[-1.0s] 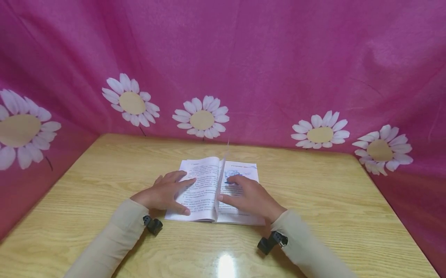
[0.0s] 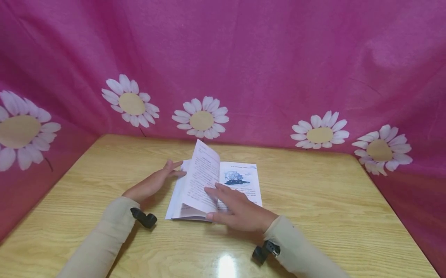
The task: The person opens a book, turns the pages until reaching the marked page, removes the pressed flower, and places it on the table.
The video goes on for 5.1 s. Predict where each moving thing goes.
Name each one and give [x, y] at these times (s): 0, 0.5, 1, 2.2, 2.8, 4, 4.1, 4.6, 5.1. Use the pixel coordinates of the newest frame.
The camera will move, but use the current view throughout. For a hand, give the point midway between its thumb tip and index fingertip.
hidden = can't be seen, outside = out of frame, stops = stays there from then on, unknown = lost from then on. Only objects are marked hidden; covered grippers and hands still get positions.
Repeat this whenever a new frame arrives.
left hand: [184, 164] [182, 156] [201, 182] [199, 195] stops

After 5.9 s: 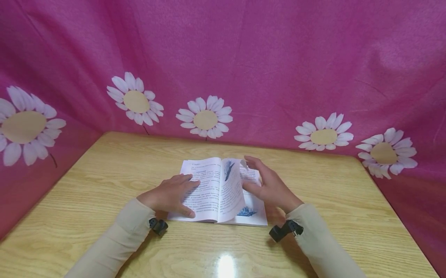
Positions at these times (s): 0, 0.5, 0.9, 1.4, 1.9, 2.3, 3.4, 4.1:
right hand: [243, 168] [234, 175] [222, 191] [213, 200] [211, 204] [210, 205] unknown

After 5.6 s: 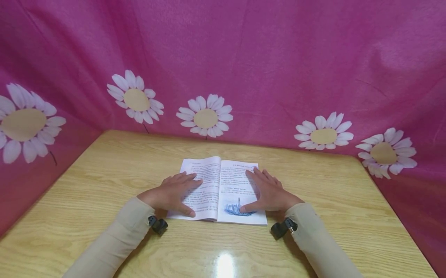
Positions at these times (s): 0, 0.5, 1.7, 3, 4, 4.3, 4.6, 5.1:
left hand: [203, 195] [203, 195] [203, 195] [203, 182] [187, 156] [186, 154] [194, 159] [201, 188]

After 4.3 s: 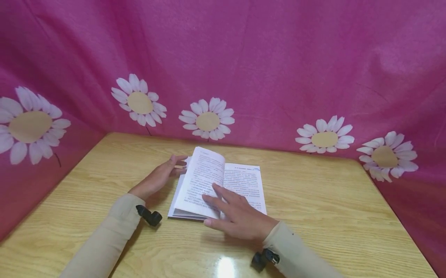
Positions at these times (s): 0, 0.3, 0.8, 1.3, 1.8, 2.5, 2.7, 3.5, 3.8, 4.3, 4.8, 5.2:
left hand: [188, 156] [196, 161] [203, 190] unknown
right hand: [209, 205] [207, 207] [201, 210] [200, 211] [212, 197] [240, 184] [244, 186] [246, 188] [246, 189] [245, 186] [241, 182] [244, 168]

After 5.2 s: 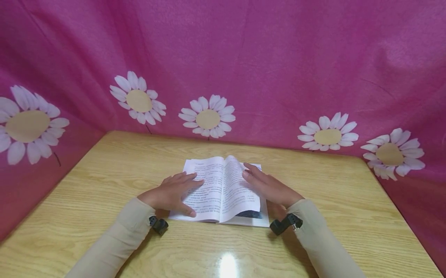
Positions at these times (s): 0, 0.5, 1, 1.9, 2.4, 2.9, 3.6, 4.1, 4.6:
left hand: [204, 195] [204, 195] [204, 195] [194, 166] [186, 156] [198, 170] [200, 193] [201, 193] unknown
right hand: [245, 167] [248, 163] [240, 165] [217, 194] [209, 204] [207, 208] [207, 210] [240, 182] [250, 191]

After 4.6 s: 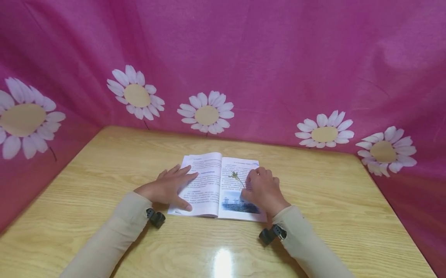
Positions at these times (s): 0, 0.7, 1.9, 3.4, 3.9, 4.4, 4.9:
pressed flower with thin stem: [238, 178] [240, 184] [242, 186] [272, 171] [297, 175] [292, 178] [283, 182]
right hand: [248, 187] [257, 188] [258, 192] [278, 188] [300, 189] stops

